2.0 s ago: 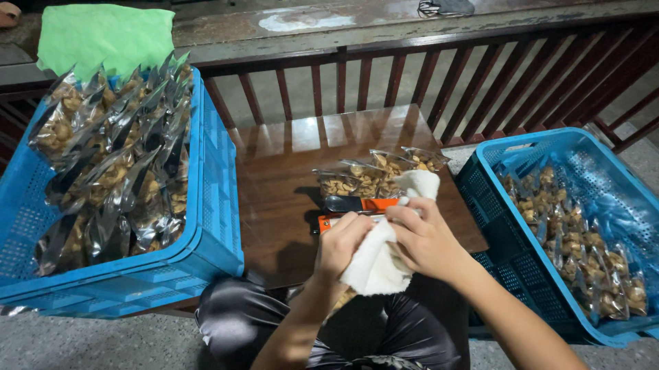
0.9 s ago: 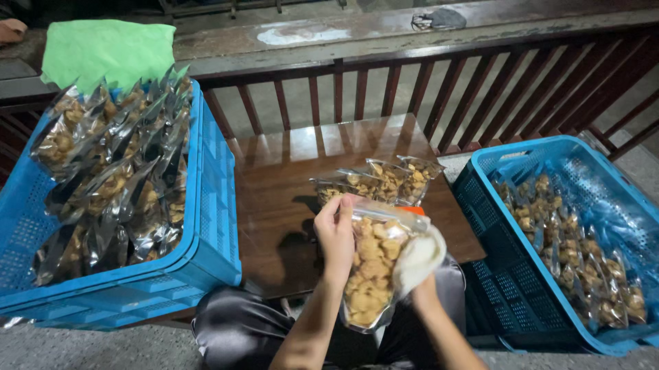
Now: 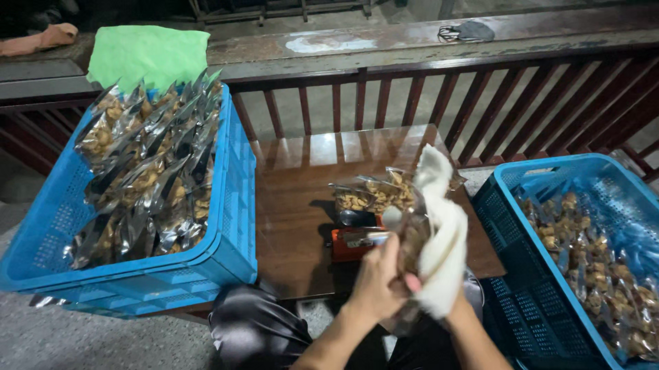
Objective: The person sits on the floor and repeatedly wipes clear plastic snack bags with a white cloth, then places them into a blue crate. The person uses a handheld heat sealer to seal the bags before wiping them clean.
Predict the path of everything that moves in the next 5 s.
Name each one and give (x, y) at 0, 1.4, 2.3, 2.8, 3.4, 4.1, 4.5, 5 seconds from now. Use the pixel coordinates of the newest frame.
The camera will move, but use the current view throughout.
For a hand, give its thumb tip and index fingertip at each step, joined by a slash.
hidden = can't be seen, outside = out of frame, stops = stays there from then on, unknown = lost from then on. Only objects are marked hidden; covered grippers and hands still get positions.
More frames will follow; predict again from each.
white cloth: (441, 236) (383, 237) (402, 294) (386, 254) (367, 298) (369, 274) (356, 265) (365, 263)
clear and foil snack bag: (410, 257) (360, 260) (384, 209) (375, 233) (309, 207) (326, 204) (318, 199) (318, 199)
left hand: (426, 276)/(405, 229) (373, 245)/(390, 240) (356, 210)/(343, 191) (363, 237)/(373, 211) (289, 180)/(288, 172) (311, 196)/(313, 185) (328, 211)/(320, 190) (352, 235)/(352, 220)
right hand: (412, 245)/(416, 217) (373, 269)/(375, 231) (421, 279)/(437, 250) (373, 252)/(390, 210) (369, 271)/(368, 256) (383, 253)/(383, 243) (372, 244)/(368, 229) (380, 241)/(379, 234)

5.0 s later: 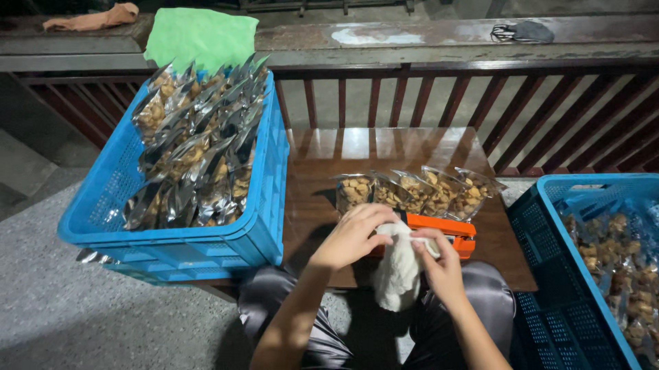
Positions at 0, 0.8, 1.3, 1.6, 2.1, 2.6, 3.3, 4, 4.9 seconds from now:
white cloth: (397, 265) (376, 275) (406, 267) (435, 253) (434, 304) (465, 321) (455, 314) (465, 316) (465, 277)
clear and foil snack bag: (177, 203) (177, 203) (166, 210) (230, 183) (389, 304) (412, 330) (422, 342) (418, 328) (418, 300)
left hand: (388, 236)/(390, 221) (269, 175)/(258, 158) (190, 174)/(192, 171) (205, 184)/(204, 187) (390, 235)/(386, 235) (428, 259)/(420, 260) (425, 276)/(426, 280) (419, 259)/(423, 266) (432, 256)/(437, 253)
right hand: (414, 245)/(413, 238) (431, 240)/(399, 224) (434, 232)/(419, 220) (434, 227)/(427, 211) (445, 281)/(443, 255) (483, 290)/(480, 276) (444, 285)/(446, 278) (461, 297)/(458, 281) (458, 280)/(459, 249)

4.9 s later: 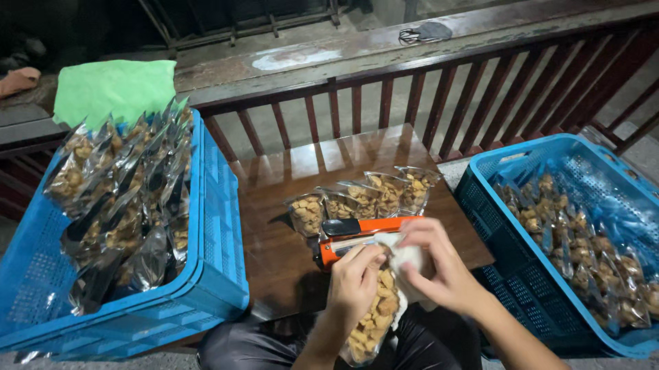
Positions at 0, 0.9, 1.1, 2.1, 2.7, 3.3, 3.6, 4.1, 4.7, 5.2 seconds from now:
white cloth: (409, 269) (386, 271) (387, 263) (377, 282) (396, 219) (391, 252) (353, 261) (379, 248) (360, 259) (348, 265)
clear and foil snack bag: (373, 303) (353, 311) (351, 309) (344, 307) (366, 268) (365, 251) (362, 241) (356, 256) (337, 238) (328, 229)
left hand: (377, 256)/(381, 252) (364, 253)/(372, 241) (369, 258)/(374, 241) (363, 243)/(369, 239) (326, 198)/(340, 205) (362, 239)/(343, 207) (340, 259)/(354, 232) (343, 272)/(365, 229) (337, 260)/(338, 248) (316, 253)/(345, 223)
right hand: (404, 274)/(398, 244) (391, 258)/(382, 238) (386, 264)/(386, 229) (379, 256)/(376, 235) (406, 239)/(390, 227) (387, 267)/(390, 236) (361, 271)/(359, 232) (385, 222)/(378, 202) (362, 270)/(362, 224) (339, 270)/(338, 229)

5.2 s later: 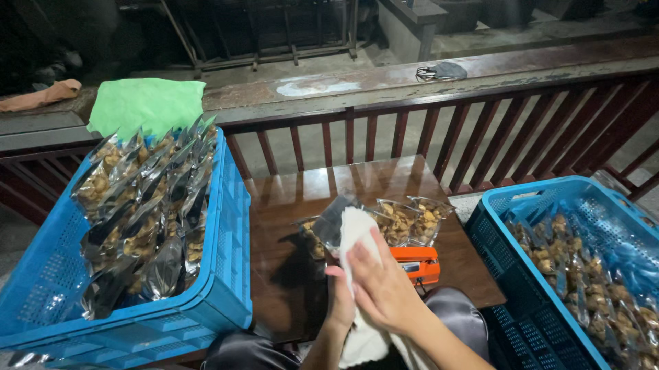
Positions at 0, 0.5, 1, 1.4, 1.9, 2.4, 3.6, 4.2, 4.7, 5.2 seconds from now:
white cloth: (362, 283) (374, 305) (396, 306) (384, 289) (381, 290) (360, 316) (346, 319) (324, 308) (316, 291) (344, 282)
clear and foil snack bag: (342, 247) (338, 238) (371, 241) (360, 242) (360, 248) (342, 236) (301, 268) (292, 230) stops
left hand: (329, 270)/(358, 242) (320, 247)/(334, 237) (336, 238)/(330, 220) (332, 258)/(363, 235) (356, 267)/(351, 238) (322, 243)/(329, 225) (295, 248)/(293, 242) (300, 247)/(297, 238) (319, 266)/(314, 263) (295, 216)/(287, 212)
right hand: (353, 287)/(354, 246) (372, 299)/(388, 258) (411, 299)/(412, 271) (381, 260)/(384, 225) (381, 237)/(389, 209) (357, 290)/(382, 246) (316, 270)/(314, 256) (296, 267)/(304, 231) (321, 262)/(324, 256) (321, 281)/(320, 285)

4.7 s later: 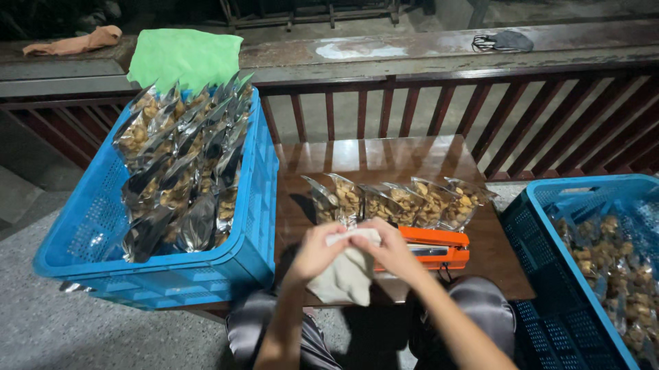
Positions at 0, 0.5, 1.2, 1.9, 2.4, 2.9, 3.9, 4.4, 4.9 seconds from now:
white cloth: (345, 267) (373, 262) (383, 244) (403, 235) (449, 277) (448, 347) (459, 304) (464, 285) (463, 281)
clear and foil snack bag: (196, 224) (196, 224) (195, 217) (190, 211) (380, 298) (423, 344) (429, 358) (437, 356) (438, 359)
left hand: (351, 243)/(345, 239) (335, 190)/(327, 185) (208, 218)/(192, 213) (179, 202)/(171, 204) (359, 250)/(365, 245) (411, 279)/(417, 279) (432, 294)/(431, 288) (437, 295)/(435, 286) (431, 285)/(436, 279)
right hand: (353, 240)/(356, 233) (348, 257)/(346, 261) (370, 232)/(365, 230) (380, 237)/(373, 229) (420, 262)/(410, 245) (484, 313)/(462, 292) (457, 333)/(456, 308) (450, 311)/(456, 285) (438, 312)/(440, 290)

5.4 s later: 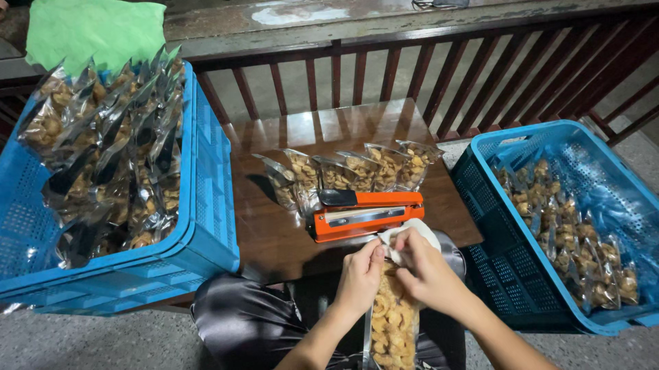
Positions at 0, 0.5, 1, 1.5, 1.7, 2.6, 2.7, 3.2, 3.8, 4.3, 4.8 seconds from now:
white cloth: (412, 238) (415, 238) (427, 261) (397, 261) (393, 260) (417, 243) (439, 232) (439, 230) (373, 246) (364, 212) (387, 248)
clear and foil snack bag: (391, 311) (394, 313) (393, 312) (383, 314) (372, 307) (367, 292) (375, 286) (397, 256) (371, 229) (372, 242) (345, 216)
left hand: (382, 247)/(385, 243) (382, 247)/(388, 244) (379, 250)/(386, 247) (374, 250)/(379, 236) (370, 245)/(377, 234) (356, 219)/(360, 221) (345, 211)/(353, 221) (373, 193)/(364, 182) (349, 224)/(377, 210) (346, 235)/(364, 213) (315, 202)/(323, 191)
right hand: (402, 271)/(401, 248) (415, 269)/(413, 248) (434, 252)/(431, 237) (393, 259)/(387, 229) (391, 254)/(396, 237) (422, 248)/(419, 229) (437, 247)/(434, 222) (403, 245)/(417, 215) (373, 249)/(370, 216) (367, 211)/(376, 186) (371, 263)/(396, 228)

